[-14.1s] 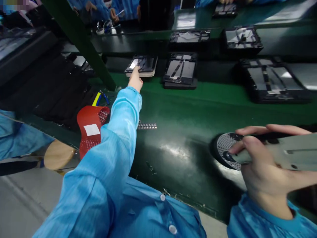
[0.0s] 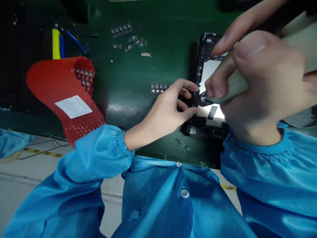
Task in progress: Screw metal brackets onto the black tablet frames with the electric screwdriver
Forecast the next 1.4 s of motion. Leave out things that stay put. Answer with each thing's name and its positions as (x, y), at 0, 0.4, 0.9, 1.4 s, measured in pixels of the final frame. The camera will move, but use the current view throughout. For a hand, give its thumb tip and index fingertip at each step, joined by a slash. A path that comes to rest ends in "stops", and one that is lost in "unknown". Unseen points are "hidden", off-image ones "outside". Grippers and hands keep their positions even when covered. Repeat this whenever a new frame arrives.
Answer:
stack of black tablet frames: (214, 86) (214, 86) (216, 86) (217, 95)
left hand: (192, 109)/(196, 94) (194, 108)/(194, 94) (194, 108)/(197, 92) (200, 109)/(191, 96)

